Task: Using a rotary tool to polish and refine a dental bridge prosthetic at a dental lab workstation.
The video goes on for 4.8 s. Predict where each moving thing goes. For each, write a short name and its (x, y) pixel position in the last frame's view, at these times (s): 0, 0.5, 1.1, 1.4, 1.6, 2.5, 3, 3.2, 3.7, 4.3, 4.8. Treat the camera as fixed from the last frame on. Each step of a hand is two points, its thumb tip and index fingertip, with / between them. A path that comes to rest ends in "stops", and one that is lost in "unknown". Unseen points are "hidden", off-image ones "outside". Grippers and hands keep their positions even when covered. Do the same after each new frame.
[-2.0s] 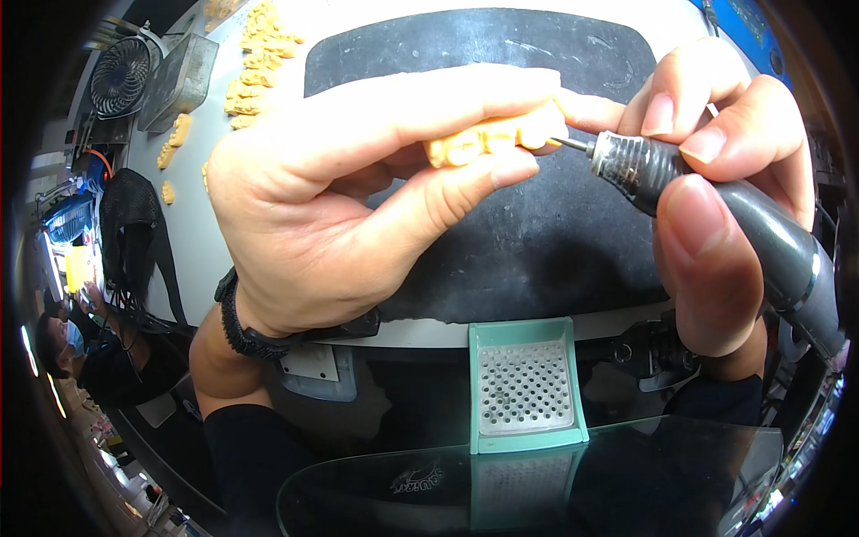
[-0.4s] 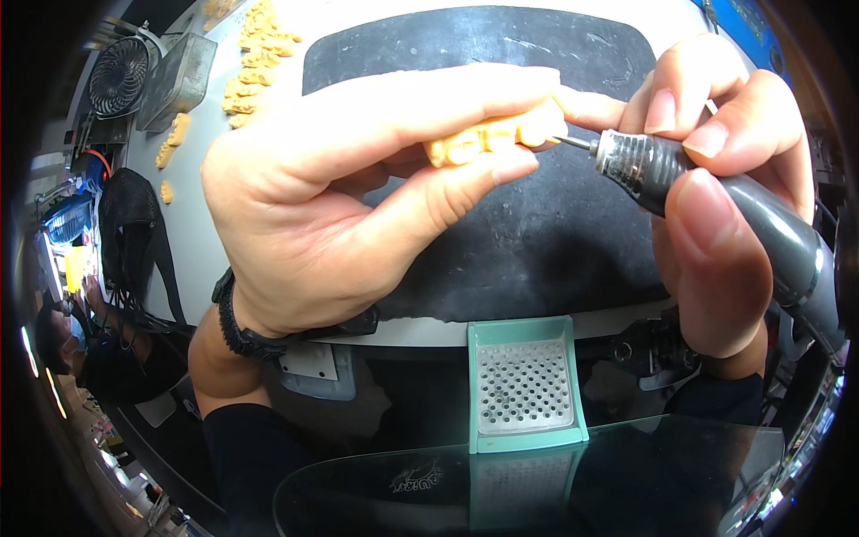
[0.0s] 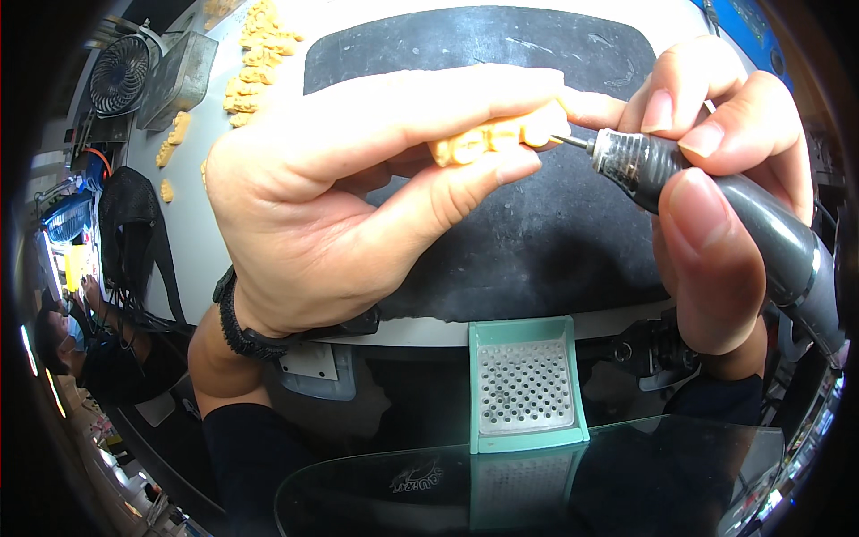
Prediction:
right hand: (677, 217)/(695, 161) (689, 218)/(708, 158) (674, 227)/(695, 164) (674, 221)/(692, 155) (676, 214)/(693, 155) (676, 215)/(687, 153) (693, 204)/(695, 153) (688, 209)/(692, 155) (687, 214)/(692, 152) (677, 205)/(688, 161) (692, 217)/(697, 161)

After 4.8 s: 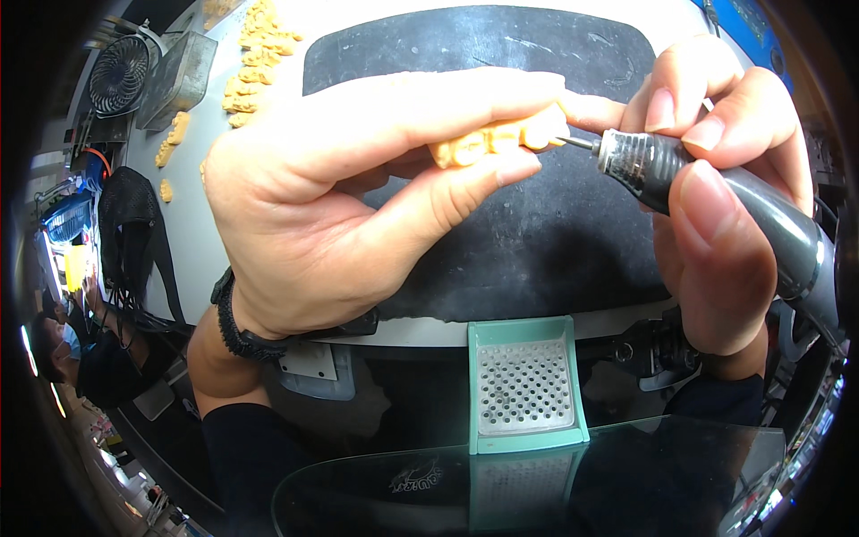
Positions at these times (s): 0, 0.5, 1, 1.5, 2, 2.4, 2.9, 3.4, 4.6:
yellow dental model with bridge: (499, 137) (496, 132) (482, 86) (446, 30) (429, 14) (452, 45) (458, 48) (473, 59) (506, 83)
dark gray rotary handpiece: (748, 207) (748, 216) (761, 234) (780, 270) (757, 318) (728, 302) (719, 320) (720, 316) (732, 256)
left hand: (503, 184)/(527, 84) (504, 173)/(514, 78) (472, 130)/(438, 14) (413, 53)/outside (375, 31)/outside (370, 16)/(484, 1) (383, 10)/(484, 9) (398, 33)/(479, 29) (442, 61)/(508, 57)
right hand: (692, 216)/(698, 160) (691, 222)/(705, 156) (690, 250)/(722, 179) (687, 264)/(744, 189) (647, 305)/(693, 247) (630, 285)/(670, 221) (607, 306)/(654, 239) (592, 283)/(648, 234) (611, 207)/(646, 171)

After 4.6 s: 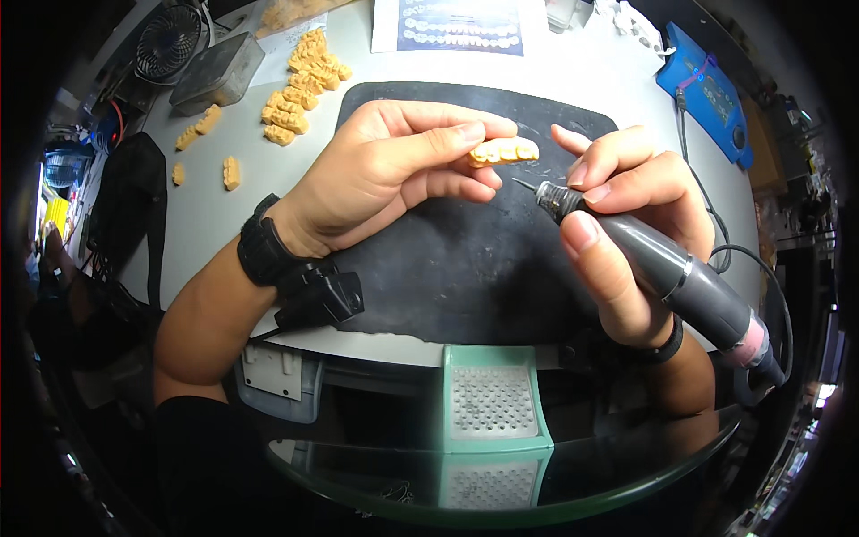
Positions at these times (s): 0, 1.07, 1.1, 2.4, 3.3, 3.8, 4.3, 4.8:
yellow dental model with bridge: (505, 152) (502, 166) (503, 168) (496, 187) (502, 177) (504, 183) stops
dark gray rotary handpiece: (655, 260) (649, 260) (651, 257) (659, 242) stops
left hand: (466, 128)/(508, 133) (487, 150)/(515, 120) (487, 152)/(515, 123) (486, 151)/(522, 140) (487, 154)/(515, 124) (460, 158)/(491, 120) (459, 165)/(483, 120) (437, 168)/(468, 122)
right hand: (569, 235)/(592, 208) (569, 244)/(601, 214) (571, 244)/(604, 211) (597, 233)/(623, 197) (613, 229)/(623, 193) (608, 229)/(615, 196) (601, 227)/(613, 201) (597, 228)/(611, 201)

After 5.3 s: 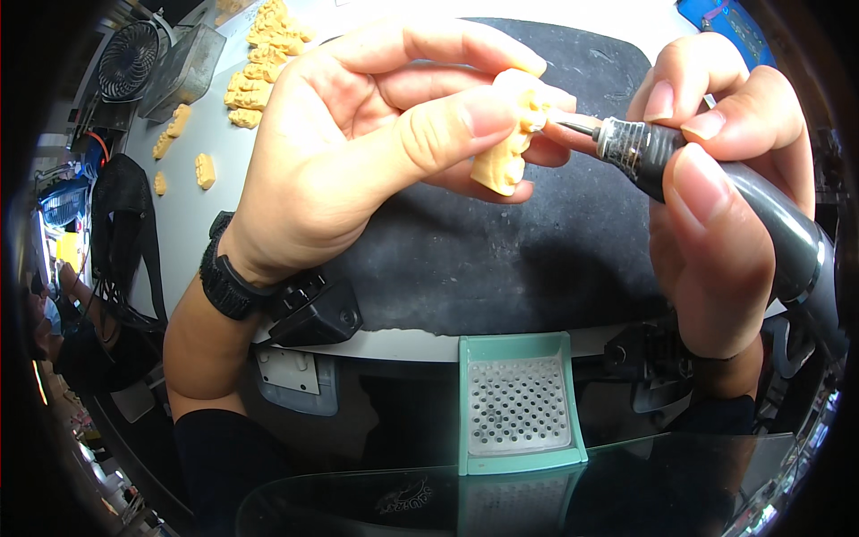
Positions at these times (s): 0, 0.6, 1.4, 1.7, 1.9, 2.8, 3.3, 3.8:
yellow dental model with bridge: (514, 136) (504, 136) (492, 73) (510, 91) (512, 95) (517, 97) stops
dark gray rotary handpiece: (749, 200) (768, 203) (748, 220) (749, 223) (743, 225) (742, 242) (749, 241) (750, 242)
left hand: (457, 116)/(496, 52) (487, 93)/(524, 64) (465, 60)/(514, 16) (481, 82)/(523, 12) (489, 92)/(530, 9) (454, 109)/(478, 15) (433, 96)/(457, 20) (445, 102)/(471, 21)
right hand: (683, 198)/(699, 152) (706, 205)/(726, 150) (675, 199)/(699, 151) (666, 206)/(691, 150) (653, 211)/(681, 151) (657, 225)/(698, 173) (664, 224)/(699, 174) (668, 221)/(704, 174)

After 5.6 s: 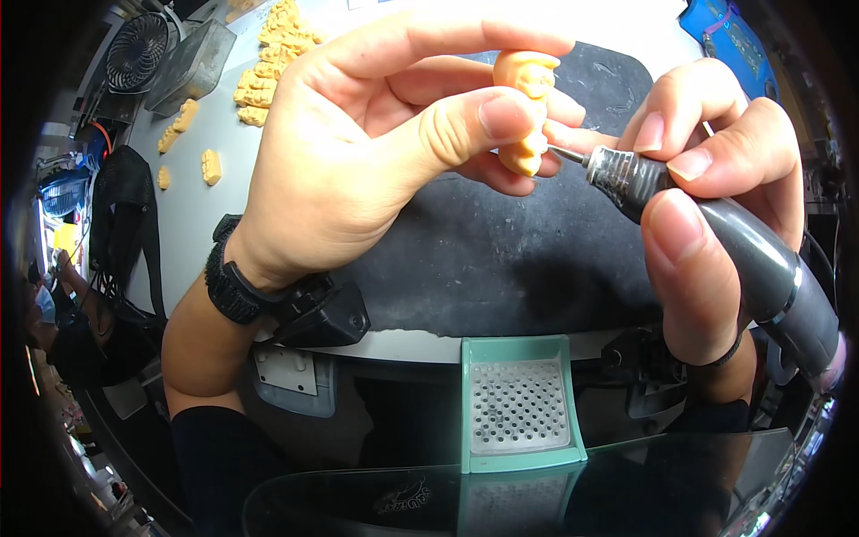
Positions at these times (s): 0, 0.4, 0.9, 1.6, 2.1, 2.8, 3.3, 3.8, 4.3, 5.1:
yellow dental model with bridge: (534, 113) (536, 113) (536, 113) (518, 95) (501, 111) (511, 129) (497, 114) (487, 58) hidden (581, 498)
dark gray rotary handpiece: (733, 244) (730, 245) (731, 244) (752, 244) (755, 243) (754, 246) (754, 171) (603, 69) (592, 70) (592, 70)
left hand: (475, 112)/(502, 30) (462, 112)/(488, 33) (476, 108)/(491, 35) (465, 54)/(527, 12) (456, 57)/(539, 53) (479, 81)/(556, 77) (455, 60)/(549, 69) (457, 55)/(491, 38) outside (564, 500)/(585, 497)
right hand: (656, 234)/(688, 179) (646, 241)/(686, 181) (650, 238)/(686, 181) (689, 226)/(711, 180) (701, 232)/(717, 180) (688, 237)/(706, 182) (727, 108)/(679, 91) (608, 40)/(604, 58) (783, 355)/(773, 351) (681, 309)/(687, 302)

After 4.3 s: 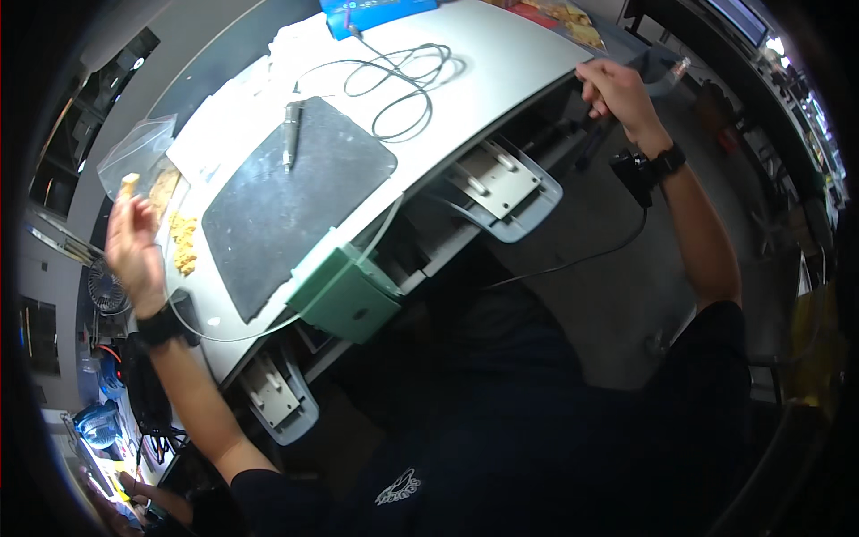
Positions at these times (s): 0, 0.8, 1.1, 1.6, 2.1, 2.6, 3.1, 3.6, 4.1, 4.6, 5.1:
yellow dental model with bridge: (127, 189) (551, 329) (552, 294) (602, 302) (592, 247) (550, 270) (530, 282) (560, 242) (557, 229) (552, 229) (535, 237)
gray air blow gun: hidden hidden (568, 141) (611, 248) (627, 255) (580, 208) (567, 212) (607, 242) (575, 264) (562, 261) (545, 259)
left hand: (126, 209)/(129, 191) (539, 345)/(548, 323) (547, 310)/(548, 288) (595, 303)/(606, 287) (590, 243)/(597, 229) (549, 258)/(561, 256) (533, 274)/(543, 271) (562, 235)/(563, 231) (558, 229)/(561, 223) (550, 232)/(554, 230) (533, 236)/(533, 237)
right hand: (574, 69)/(575, 82) (524, 161)/(527, 153) (570, 146)/(586, 147) (622, 235)/(601, 247) (615, 249)/(608, 259) (565, 202)/(555, 215) (546, 205)/(539, 222) (617, 225)/(594, 243) (579, 246)/(564, 265) (566, 240)/(555, 264) (547, 243)/(541, 266)

